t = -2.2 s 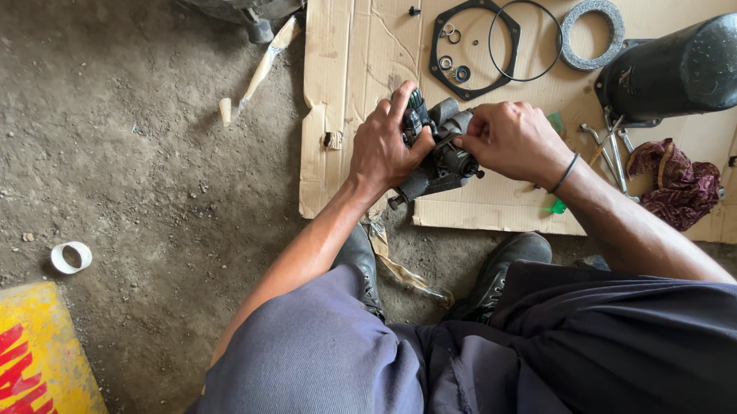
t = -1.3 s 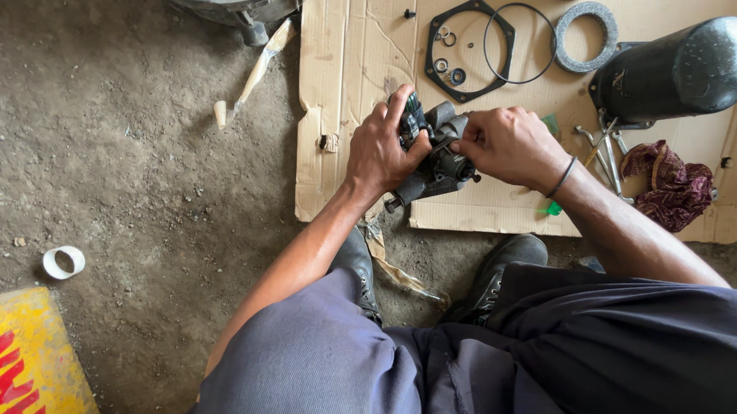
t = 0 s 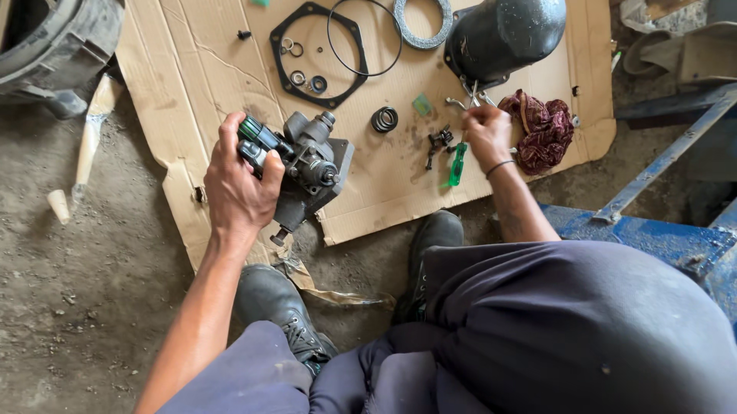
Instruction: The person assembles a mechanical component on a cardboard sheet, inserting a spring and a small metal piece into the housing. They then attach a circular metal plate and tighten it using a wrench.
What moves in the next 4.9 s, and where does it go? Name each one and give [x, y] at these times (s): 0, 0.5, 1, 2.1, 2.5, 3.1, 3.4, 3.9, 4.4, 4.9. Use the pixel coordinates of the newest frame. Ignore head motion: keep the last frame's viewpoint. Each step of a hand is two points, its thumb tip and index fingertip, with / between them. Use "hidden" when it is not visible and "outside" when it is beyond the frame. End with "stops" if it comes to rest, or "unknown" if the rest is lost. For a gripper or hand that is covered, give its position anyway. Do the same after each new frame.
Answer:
dark metal valve housing assembly: [305, 169] [303, 166] [305, 167] [292, 162] stops
small dark bolt: hidden [447, 131] [428, 130] [321, 170] [317, 174] hidden hidden hidden hidden hidden
left hand: [273, 148]/[239, 113] [272, 147]/[238, 111] [272, 151]/[232, 119] [275, 174]/[243, 160] [276, 173]/[244, 160] [271, 174]/[242, 160] stops
right hand: [465, 116]/[462, 114] [454, 129]/[453, 126] [432, 128]/[432, 122] [326, 180]/[326, 166] stops

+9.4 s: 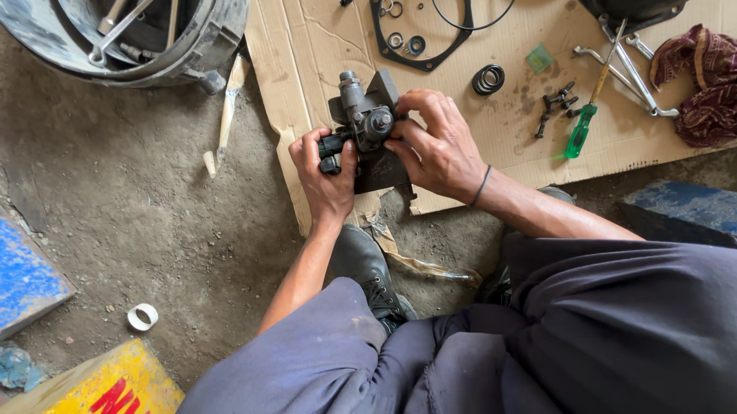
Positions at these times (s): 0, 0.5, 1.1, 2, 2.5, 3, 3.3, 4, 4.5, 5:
dark metal valve housing assembly: [368, 132] [367, 131] [404, 156] [411, 144] stops
left hand: [350, 144]/[327, 134] [352, 146]/[327, 131] [376, 176]/[355, 146] [409, 185]/[400, 169] [412, 187]/[404, 172] stops
right hand: [393, 146]/[399, 134] [408, 141]/[409, 126] [421, 124]/[398, 110] [439, 162]/[446, 146] [446, 156]/[452, 146] stops

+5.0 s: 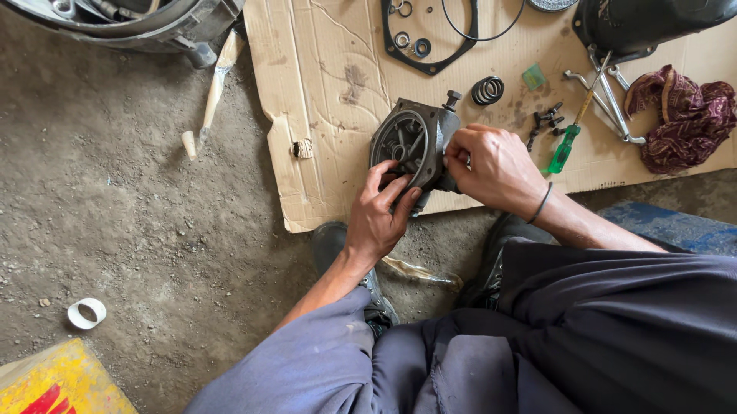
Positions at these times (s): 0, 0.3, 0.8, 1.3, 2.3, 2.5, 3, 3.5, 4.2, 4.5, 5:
right hand: [451, 160]/[457, 157] [451, 163]/[456, 156] [451, 161]/[457, 156] [454, 162]/[459, 155] [452, 164]/[461, 157] [451, 160]/[459, 158] [449, 160]/[458, 158] [451, 160]/[457, 157] [447, 159]/[455, 154] [442, 158]/[449, 156] [554, 103]/[567, 95]

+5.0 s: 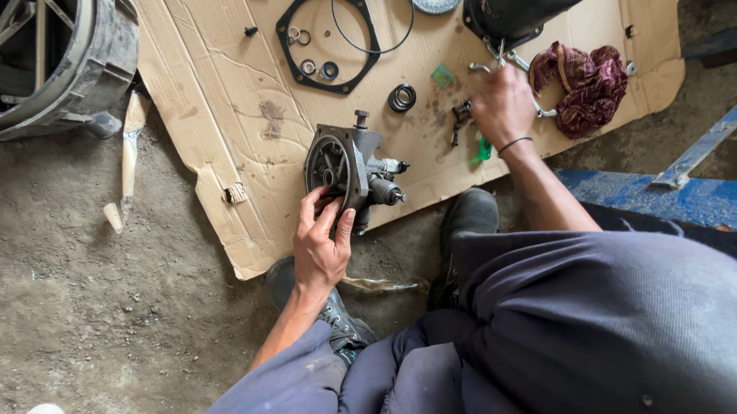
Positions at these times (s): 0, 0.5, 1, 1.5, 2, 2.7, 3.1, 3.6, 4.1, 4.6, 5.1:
dark metal valve housing assembly: [348, 171] [348, 169] [343, 170] [336, 149] [338, 155] [343, 165] [339, 171] stops
green-handled screwdriver: [491, 121] [513, 57] [522, 79] stops
silver offset ring wrench: [484, 69] [484, 69] [482, 83] [506, 69] [393, 151] [438, 109] [478, 110] [551, 43] [469, 74] [446, 127] [439, 193]
left hand: [353, 209]/[344, 195] [351, 207]/[343, 192] [355, 208]/[338, 191] [303, 160]/[301, 157] [309, 164]/[302, 160] [328, 196]/[313, 180] [329, 209]/[312, 192] stops
right hand: [475, 93]/[485, 84] [523, 69]/[525, 61] [490, 87]/[493, 78] [532, 59]/[529, 41] [404, 121]/[407, 119] [380, 175]/[388, 157] [397, 151]/[397, 145] [465, 74]/[453, 42] [427, 119]/[416, 118] [376, 192]/[381, 181] [377, 193]/[378, 198]

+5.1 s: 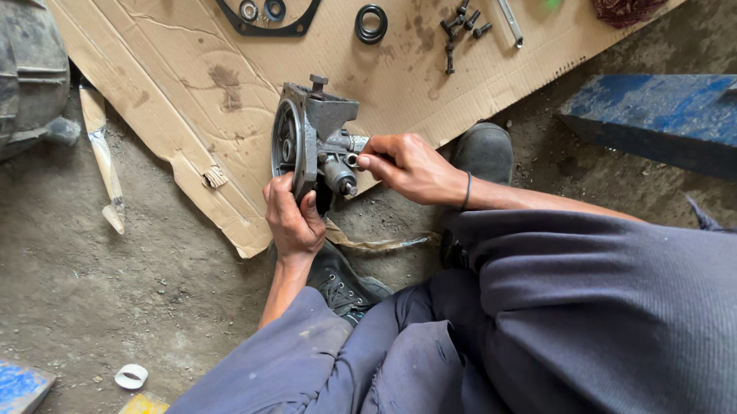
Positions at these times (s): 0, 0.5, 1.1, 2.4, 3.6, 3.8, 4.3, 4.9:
dark metal valve housing assembly: [317, 140] [313, 143] [315, 149] [283, 154] [279, 157] [280, 159] [269, 163] [272, 166]
silver offset ring wrench: [409, 170] [384, 79] [431, 143] [362, 107] [359, 112] [367, 129] [386, 168] [362, 127]
left hand: [314, 189]/[297, 174] [317, 192]/[300, 177] [324, 195]/[291, 166] [271, 132]/[254, 151] [266, 132]/[260, 152] [265, 132]/[262, 149] [251, 141]/[252, 160] [253, 138]/[252, 164]
right hand: [362, 161]/[368, 164] [362, 165]/[364, 150] [384, 167]/[386, 160] [318, 171]/[323, 158] [319, 173]/[338, 154] [322, 174]/[345, 157] [338, 167]/[351, 168] [316, 178]/[336, 159]

